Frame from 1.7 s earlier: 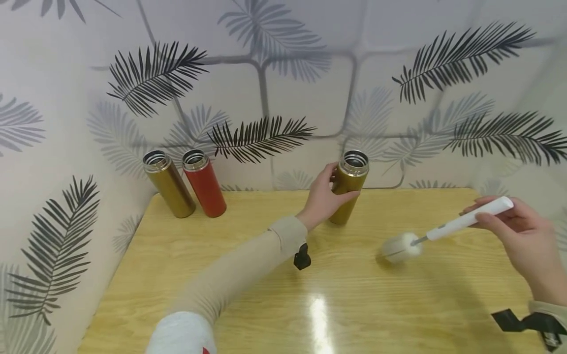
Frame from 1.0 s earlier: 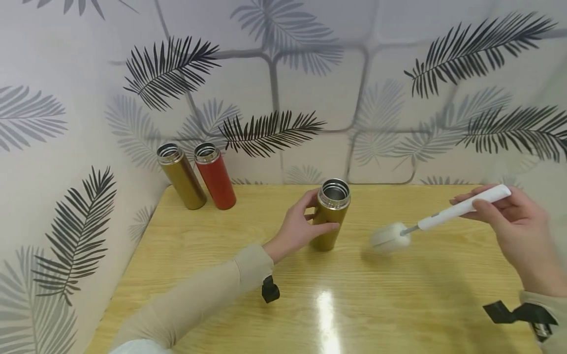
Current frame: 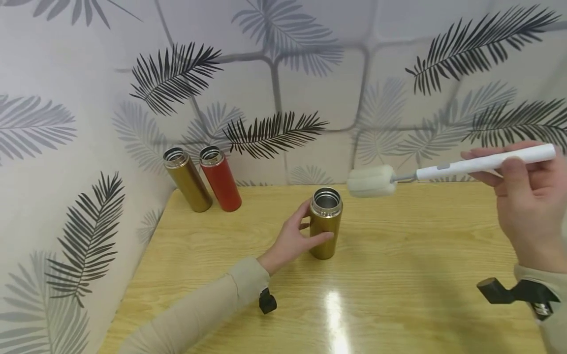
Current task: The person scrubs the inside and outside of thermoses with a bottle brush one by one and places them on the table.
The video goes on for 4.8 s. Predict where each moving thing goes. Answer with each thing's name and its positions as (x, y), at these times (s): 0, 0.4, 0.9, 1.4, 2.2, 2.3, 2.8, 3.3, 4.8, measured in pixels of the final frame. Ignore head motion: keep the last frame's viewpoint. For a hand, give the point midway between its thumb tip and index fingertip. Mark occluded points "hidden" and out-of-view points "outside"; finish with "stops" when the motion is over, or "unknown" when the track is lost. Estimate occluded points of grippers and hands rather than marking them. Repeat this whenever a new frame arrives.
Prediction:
white sponge bottle brush: (447, 170) (419, 164) (399, 162) (368, 160) (347, 168) (348, 172) (345, 178) (341, 192) (337, 207)
right hand: (484, 154) (457, 147) (422, 139) (379, 138) (345, 153) (346, 154) (346, 159) (344, 169) (341, 200)

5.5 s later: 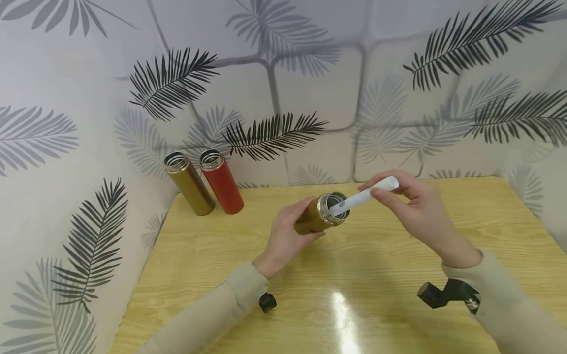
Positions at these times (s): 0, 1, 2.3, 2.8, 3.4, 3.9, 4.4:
gold thermos: (319, 214) (322, 214) (311, 214) (309, 211) (305, 215) (305, 214) (300, 205)
white sponge bottle brush: (338, 208) (337, 210) (409, 185) (417, 180) (413, 171) (405, 173) (409, 182)
left hand: (319, 213) (319, 213) (316, 212) (314, 209) (308, 211) (309, 213) (305, 203)
right hand: (364, 188) (353, 198) (438, 165) (451, 158) (458, 156) (442, 158) (433, 166)

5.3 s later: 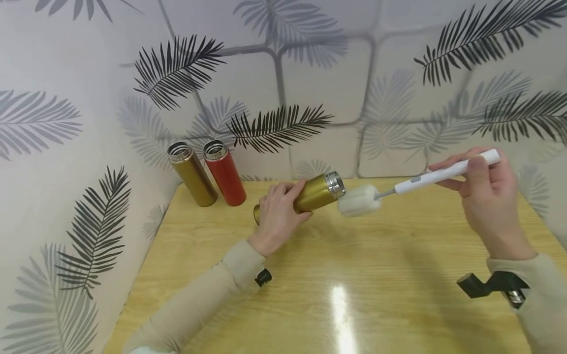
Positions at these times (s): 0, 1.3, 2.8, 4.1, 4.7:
gold thermos: (303, 198) (309, 199) (313, 204) (318, 207) (318, 205)
white sponge bottle brush: (417, 182) (423, 173) (429, 162) (382, 185) (375, 203)
right hand: (450, 162) (457, 157) (472, 148) (401, 196) (387, 214)

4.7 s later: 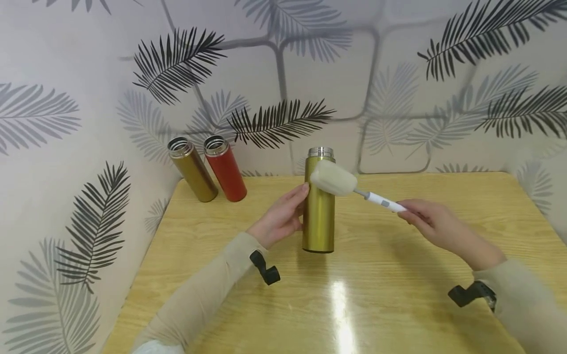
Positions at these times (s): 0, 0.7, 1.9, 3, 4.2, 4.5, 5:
gold thermos: (319, 202) (310, 187) (318, 210) (309, 190) (320, 200) (320, 204) (326, 198)
white sponge bottle brush: (377, 200) (373, 233) (383, 197) (374, 221) (384, 204) (385, 199) (391, 187)
left hand: (312, 185) (302, 174) (316, 197) (302, 182) (311, 191) (317, 196) (321, 191)
right hand: (389, 211) (388, 232) (394, 204) (386, 226) (394, 213) (396, 207) (400, 202)

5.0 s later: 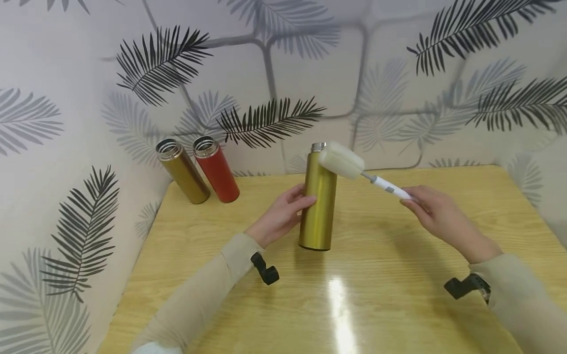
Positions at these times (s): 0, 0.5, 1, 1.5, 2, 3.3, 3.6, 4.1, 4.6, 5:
gold thermos: (319, 197) (317, 185) (306, 174) (308, 176) (307, 181) (312, 190) (308, 186) (302, 178) (311, 184) (318, 192)
white sponge bottle brush: (383, 184) (378, 204) (375, 223) (371, 212) (371, 201) (370, 185) (368, 202) (370, 220) (373, 204) (378, 192)
left hand: (314, 190) (312, 182) (300, 172) (298, 176) (298, 177) (307, 185) (304, 183) (297, 175) (301, 180) (306, 184)
right hand: (392, 199) (388, 215) (386, 226) (383, 217) (382, 206) (378, 200) (377, 211) (378, 225) (378, 211) (384, 203)

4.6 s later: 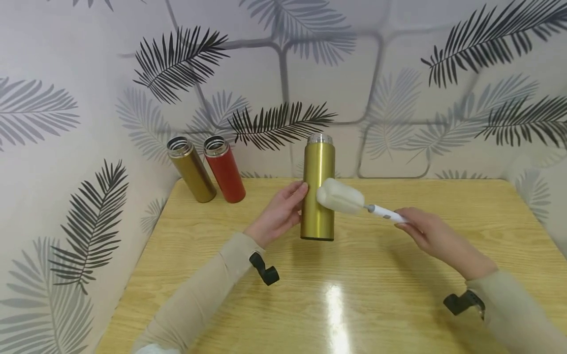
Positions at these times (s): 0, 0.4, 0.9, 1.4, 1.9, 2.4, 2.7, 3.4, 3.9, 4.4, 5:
gold thermos: (319, 188) (325, 196) (327, 198) (321, 193) (312, 180) (318, 187) (321, 195) (321, 200) (310, 186) (301, 174) (298, 168)
white sponge bottle brush: (380, 211) (386, 200) (387, 189) (377, 205) (379, 227) (386, 213) (386, 203) (381, 199) (375, 229) (372, 244) (369, 219)
left hand: (309, 183) (315, 188) (322, 193) (315, 187) (305, 176) (309, 181) (312, 187) (316, 190) (306, 179) (297, 168) (297, 166)
right hand: (386, 218) (391, 210) (394, 205) (385, 218) (386, 232) (390, 220) (393, 213) (389, 213) (383, 235) (387, 243) (390, 227)

